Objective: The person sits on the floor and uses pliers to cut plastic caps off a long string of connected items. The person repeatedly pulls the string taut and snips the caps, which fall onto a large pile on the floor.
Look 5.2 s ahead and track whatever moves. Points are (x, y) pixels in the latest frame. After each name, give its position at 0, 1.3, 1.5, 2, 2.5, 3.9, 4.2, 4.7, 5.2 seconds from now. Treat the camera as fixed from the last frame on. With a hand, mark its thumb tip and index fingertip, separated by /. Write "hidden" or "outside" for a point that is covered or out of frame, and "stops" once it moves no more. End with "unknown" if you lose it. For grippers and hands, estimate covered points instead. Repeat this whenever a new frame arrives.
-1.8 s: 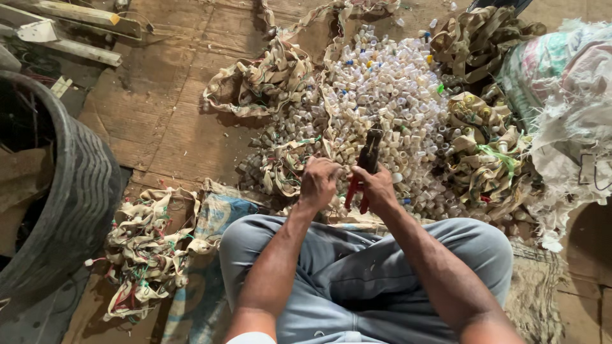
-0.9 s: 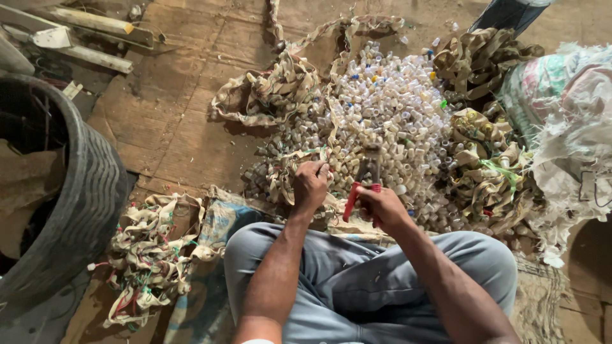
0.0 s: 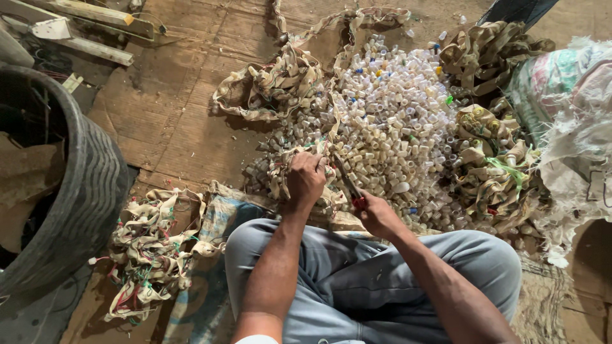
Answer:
red-handled pliers: (350, 185) (367, 177) (362, 181) (367, 172) (376, 165) (377, 165) (367, 178) (359, 186) (352, 191)
long beige fabric strip with wires and caps: (325, 146) (326, 148) (327, 145) (335, 149) (347, 158) (341, 154) (334, 151) stops
left hand: (325, 159)/(321, 156) (319, 157)/(318, 157) (324, 161)/(323, 159) (331, 179)/(336, 179) (338, 178)/(332, 164) (353, 181)/(354, 176) (336, 174)/(337, 167) (325, 167)/(327, 159) (325, 168)/(327, 161)
right hand: (361, 214)/(349, 191) (359, 188)/(363, 199) (356, 190)/(360, 199) (362, 183)/(358, 184) (357, 183)/(365, 178) (363, 174)/(368, 170) (363, 186)/(364, 177) (361, 199)/(360, 194) (361, 212)/(354, 192)

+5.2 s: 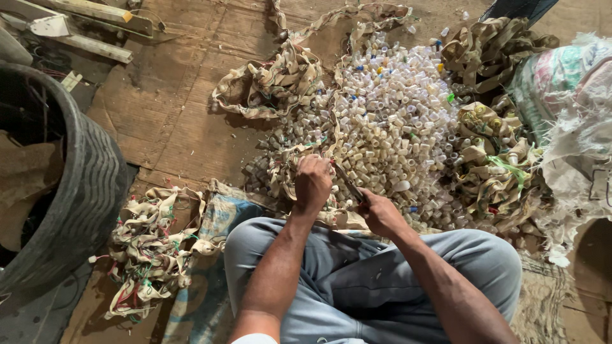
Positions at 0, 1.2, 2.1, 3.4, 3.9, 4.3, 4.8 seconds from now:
red-handled pliers: (352, 188) (357, 196) (375, 173) (372, 166) (376, 173) (377, 176) (364, 192)
long beige fabric strip with wires and caps: (333, 150) (333, 149) (346, 154) (342, 149) (340, 149) (342, 151) (337, 148)
left hand: (325, 166)/(327, 158) (323, 157)/(325, 157) (355, 189)/(357, 188) (352, 185)/(353, 172) (348, 185)/(349, 174) (350, 182)/(351, 178) (335, 170)/(335, 166)
right hand: (362, 210)/(354, 190) (346, 195)/(351, 211) (367, 176)/(362, 180) (357, 179)/(363, 176) (366, 175)/(367, 175) (366, 173)/(365, 178) (360, 188)/(359, 191)

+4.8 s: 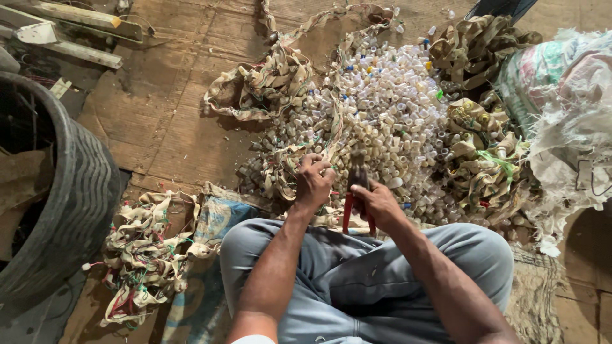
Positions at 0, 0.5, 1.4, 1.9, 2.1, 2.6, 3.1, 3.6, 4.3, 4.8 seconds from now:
red-handled pliers: (359, 191) (370, 167) (342, 186) (351, 186) (356, 183) (365, 166) (369, 161) (369, 158) (371, 156) (371, 164)
long beige fabric strip with wires and caps: (331, 148) (327, 146) (318, 142) (319, 141) (318, 142) (319, 143) (344, 158) (337, 157) (332, 149) (328, 156)
left hand: (330, 170)/(329, 166) (324, 166)/(324, 162) (314, 162)/(315, 157) (314, 160)/(315, 157) (314, 162)/(315, 158) (338, 172)/(332, 168) (354, 198)/(352, 194) (341, 179)/(340, 171) (343, 183)/(341, 172) (343, 179)/(343, 176)
right hand: (355, 187)/(353, 190) (362, 184)/(358, 180) (354, 209)/(343, 200) (348, 193)/(350, 209) (351, 193)/(355, 205) (360, 183)/(356, 182) (356, 174)/(362, 172) (347, 178)/(359, 172) (356, 174)/(366, 165) (359, 171)/(364, 168)

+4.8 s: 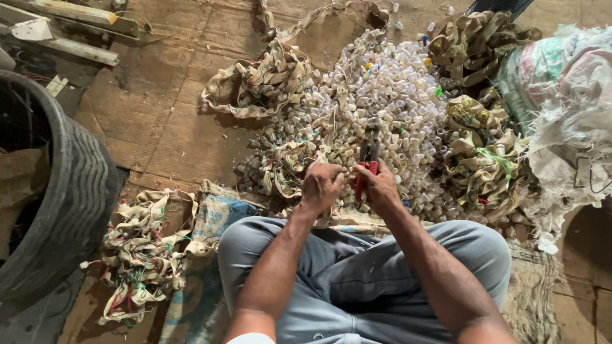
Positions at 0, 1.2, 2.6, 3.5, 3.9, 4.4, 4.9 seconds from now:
red-handled pliers: (369, 160) (345, 183) (358, 175) (370, 146) (363, 156) (370, 156) (378, 153)
long beige fabric strip with wires and caps: (326, 152) (314, 142) (315, 141) (351, 153) (344, 153) (342, 155) (330, 147)
left hand: (341, 175)/(341, 172) (320, 161)/(319, 158) (324, 162)/(322, 157) (351, 195)/(352, 195) (349, 175)/(349, 162) (347, 179)/(348, 165) (330, 167)/(332, 166)
right hand: (357, 167)/(363, 164) (355, 207)/(349, 184) (356, 186)/(353, 189) (358, 160)/(365, 155) (351, 164)/(357, 159) (356, 161)/(363, 160) (366, 156)/(370, 154)

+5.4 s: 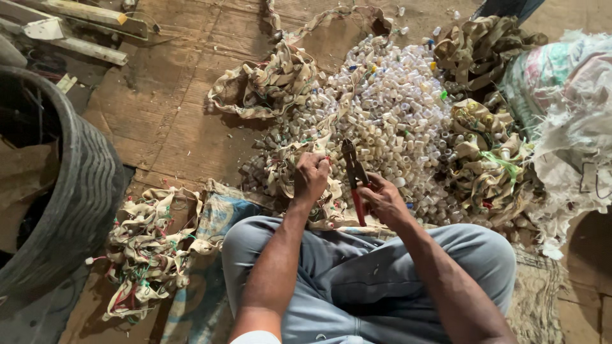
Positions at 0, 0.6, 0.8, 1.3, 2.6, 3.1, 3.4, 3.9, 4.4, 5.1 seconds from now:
red-handled pliers: (357, 180) (349, 185) (350, 186) (351, 188) (355, 190) (351, 191) (352, 200) (360, 193) (363, 185) (372, 156)
long beige fabric strip with wires and caps: (321, 144) (321, 145) (322, 145) (322, 145) (326, 145) (329, 145) (327, 146) (328, 146) (332, 149) (351, 153)
left hand: (323, 161)/(325, 160) (325, 161)/(326, 157) (326, 161)/(326, 157) (325, 162)/(326, 160) (328, 170)/(328, 166) (328, 169)/(331, 162) (328, 167)/(330, 160) (324, 168)/(328, 164) (328, 173)/(328, 169) (351, 188)/(347, 169)
right hand: (360, 189)/(358, 177) (356, 203)/(359, 189) (356, 203)/(359, 189) (356, 203)/(357, 189) (356, 203)/(365, 190) (348, 202)/(347, 207) (341, 199)/(348, 216) (353, 193)/(361, 211) (354, 187)/(354, 194) (357, 166)/(363, 164)

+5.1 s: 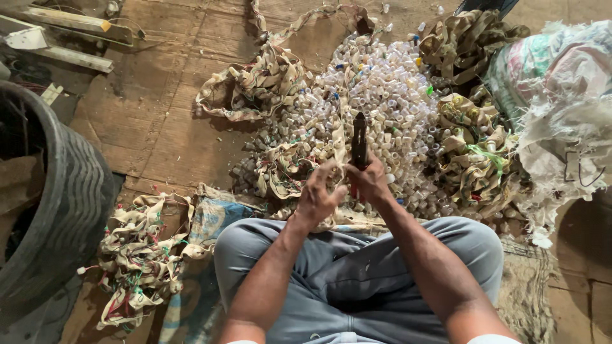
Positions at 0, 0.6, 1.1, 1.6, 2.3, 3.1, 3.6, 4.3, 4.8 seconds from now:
red-handled pliers: (360, 155) (363, 168) (355, 187) (363, 162) (343, 182) (346, 182) (347, 183) (342, 186) (336, 187)
long beige fabric strip with wires and caps: (339, 153) (329, 157) (312, 150) (310, 148) (305, 143) stops
left hand: (341, 187)/(336, 168) (334, 180)/(334, 178) (316, 162)/(315, 161) (320, 162)/(318, 161) (307, 152)/(305, 153) (308, 155)/(308, 158) (308, 162)/(306, 161) stops
right hand: (346, 165)/(351, 163) (351, 171)/(351, 180) (349, 181)/(350, 183) (351, 184)/(346, 184) (359, 206)/(344, 189) (358, 197)/(350, 178) (359, 201)/(353, 178) (359, 208)/(344, 192) (347, 209)/(344, 207)

